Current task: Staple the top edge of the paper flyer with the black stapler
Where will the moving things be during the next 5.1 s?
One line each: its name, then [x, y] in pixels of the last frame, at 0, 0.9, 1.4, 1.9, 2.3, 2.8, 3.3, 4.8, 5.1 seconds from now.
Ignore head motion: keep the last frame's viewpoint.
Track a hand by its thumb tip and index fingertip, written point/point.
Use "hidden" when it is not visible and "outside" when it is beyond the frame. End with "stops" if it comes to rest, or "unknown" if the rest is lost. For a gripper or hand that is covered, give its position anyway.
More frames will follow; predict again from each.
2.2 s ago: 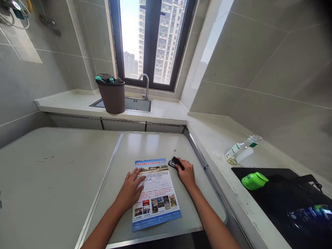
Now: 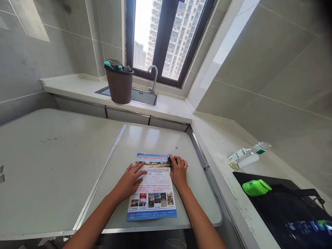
black stapler: [172, 161] [158, 173] [187, 177] [186, 177] [179, 175] [179, 175] [121, 175] [167, 184] [164, 185]
paper flyer: [153, 186] [159, 185] [186, 187] [183, 183] [183, 183] [183, 183] [119, 184] [159, 193] [159, 193]
left hand: [140, 177]/[147, 172] [136, 166]/[139, 169] [137, 167]/[140, 171] [137, 167]/[139, 171] [137, 167]/[139, 171] [114, 166]/[117, 162] [101, 166]/[106, 162] [140, 178]/[144, 170] [137, 179]/[142, 170]
right hand: [175, 167]/[169, 155] [158, 178]/[155, 168] [184, 181]/[182, 172] [183, 174]/[183, 169] [175, 153]/[174, 152] [166, 154]/[166, 147] [128, 150]/[129, 142] [161, 174]/[159, 170] [159, 180]/[156, 171]

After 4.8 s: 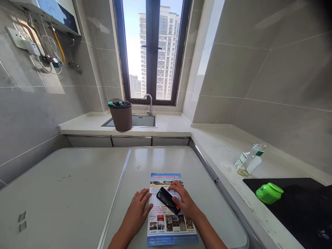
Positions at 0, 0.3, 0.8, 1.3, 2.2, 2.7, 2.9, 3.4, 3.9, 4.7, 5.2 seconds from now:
black stapler: [168, 200] [167, 202] [166, 209] [165, 208] [165, 206] [162, 205] [157, 203] [160, 205] [161, 203] [164, 201] [170, 203]
left hand: [151, 205]/[153, 194] [149, 206]/[152, 195] [150, 210]/[155, 201] [149, 208]/[153, 199] [150, 205]/[152, 203] [146, 201]/[147, 191] [139, 195]/[144, 187] [141, 199]/[147, 191] [141, 201]/[147, 194] [141, 198]/[143, 197] [143, 206]/[144, 200]
right hand: [171, 196]/[168, 192] [170, 204]/[166, 193] [170, 209]/[166, 194] [173, 200]/[171, 199] [169, 200]/[167, 191] [165, 205]/[160, 197] [164, 207]/[156, 203] [162, 213]/[153, 209] [164, 209]/[156, 205] [170, 205]/[165, 197] [145, 219]/[142, 214]

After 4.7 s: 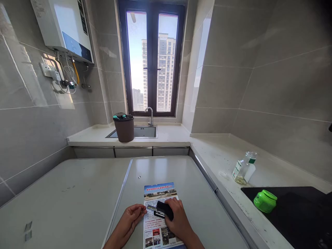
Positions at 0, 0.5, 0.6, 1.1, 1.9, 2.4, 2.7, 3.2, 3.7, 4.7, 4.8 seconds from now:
short strip of staples: [139, 176] [139, 176] [139, 176] [139, 176] [139, 176] [139, 176] hidden hidden hidden [152, 202] [151, 203]
left hand: [142, 207]/[143, 207] [143, 215]/[144, 209] [143, 214]/[143, 210] [143, 217]/[145, 213] [140, 203]/[141, 209] [140, 189]/[141, 191] [142, 182]/[144, 176] [136, 199]/[142, 195] [149, 202]/[150, 205] [152, 201]/[153, 197] [152, 201]/[153, 197]
right hand: [169, 216]/[164, 207] [144, 228]/[141, 223] [143, 223]/[139, 219] [144, 220]/[141, 222] [183, 175]/[181, 175] [182, 188]/[177, 189] [170, 217]/[165, 204] [169, 217]/[165, 206] [170, 218]/[166, 211] stops

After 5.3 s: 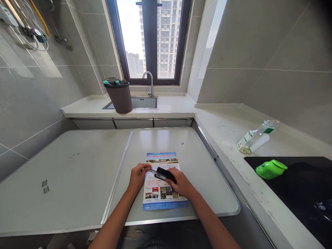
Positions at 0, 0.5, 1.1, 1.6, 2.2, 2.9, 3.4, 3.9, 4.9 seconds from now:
black stapler: [165, 175] [165, 175] [165, 175] [165, 175] [170, 179] [169, 171] [189, 161] [179, 166] [182, 163]
left hand: [150, 167]/[152, 167] [149, 166]/[151, 165] [151, 168]/[153, 167] [154, 171]/[156, 170] [154, 178]/[154, 168] [151, 168]/[152, 168] [149, 170]/[153, 165] stops
right hand: [168, 180]/[165, 174] [168, 180]/[165, 174] [168, 180]/[165, 173] [168, 180]/[165, 173] [171, 182]/[168, 176] [170, 174]/[170, 168] [190, 161]/[190, 156] [183, 166]/[178, 161] [187, 163]/[184, 157]

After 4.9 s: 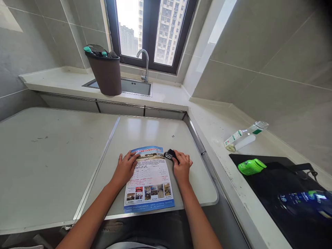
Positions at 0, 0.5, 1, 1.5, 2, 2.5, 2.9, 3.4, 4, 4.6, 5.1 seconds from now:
black stapler: [171, 156] [170, 156] [171, 156] [169, 157] [168, 156] [168, 156] [168, 156] [169, 156] [169, 154] [146, 162] [174, 162]
paper flyer: [148, 178] [147, 177] [144, 177] [146, 181] [146, 181] [146, 181] [146, 180] [146, 180] [146, 180] [148, 176] [174, 173]
left hand: [135, 161]/[140, 155] [131, 157]/[136, 153] [131, 156]/[134, 153] [133, 159]/[137, 157] [133, 160]/[137, 157] [133, 160]/[137, 157] [133, 160]/[137, 158] [133, 160]/[137, 157] [132, 159]/[137, 157] stops
right hand: [176, 157]/[173, 150] [175, 158]/[172, 151] [175, 158]/[171, 151] [174, 159]/[166, 152] [173, 160]/[165, 152] [172, 158]/[165, 152] [172, 158]/[165, 153] [173, 163]/[163, 154] [175, 160]/[169, 148] [151, 168]/[147, 157] [178, 166]/[176, 155]

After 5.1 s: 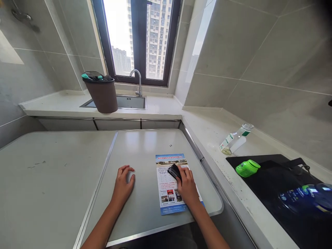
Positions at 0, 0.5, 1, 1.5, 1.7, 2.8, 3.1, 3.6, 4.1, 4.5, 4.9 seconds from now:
black stapler: [175, 173] [178, 175] [178, 175] [131, 176] [127, 177] [126, 180] [129, 180] [129, 178] [128, 177] [110, 190] [129, 178]
paper flyer: [176, 184] [175, 182] [175, 182] [126, 185] stops
left hand: [133, 174]/[135, 172] [92, 163]/[87, 160] [89, 165]/[83, 161] [89, 165]/[83, 162] [88, 165]/[83, 162] [111, 181]/[115, 171] [121, 189]/[121, 174] [117, 186]/[121, 175] [114, 183]/[117, 175] [102, 177]/[110, 170] [100, 172]/[105, 173]
right hand: [180, 177]/[176, 165] [184, 154]/[181, 152] [170, 152]/[168, 146] [127, 154]/[127, 146] [125, 155]/[124, 146] [129, 173]/[132, 170] [135, 183]/[133, 176] [139, 179]/[139, 175] [132, 180]/[131, 169] [123, 190]/[110, 192] [133, 180]/[132, 173]

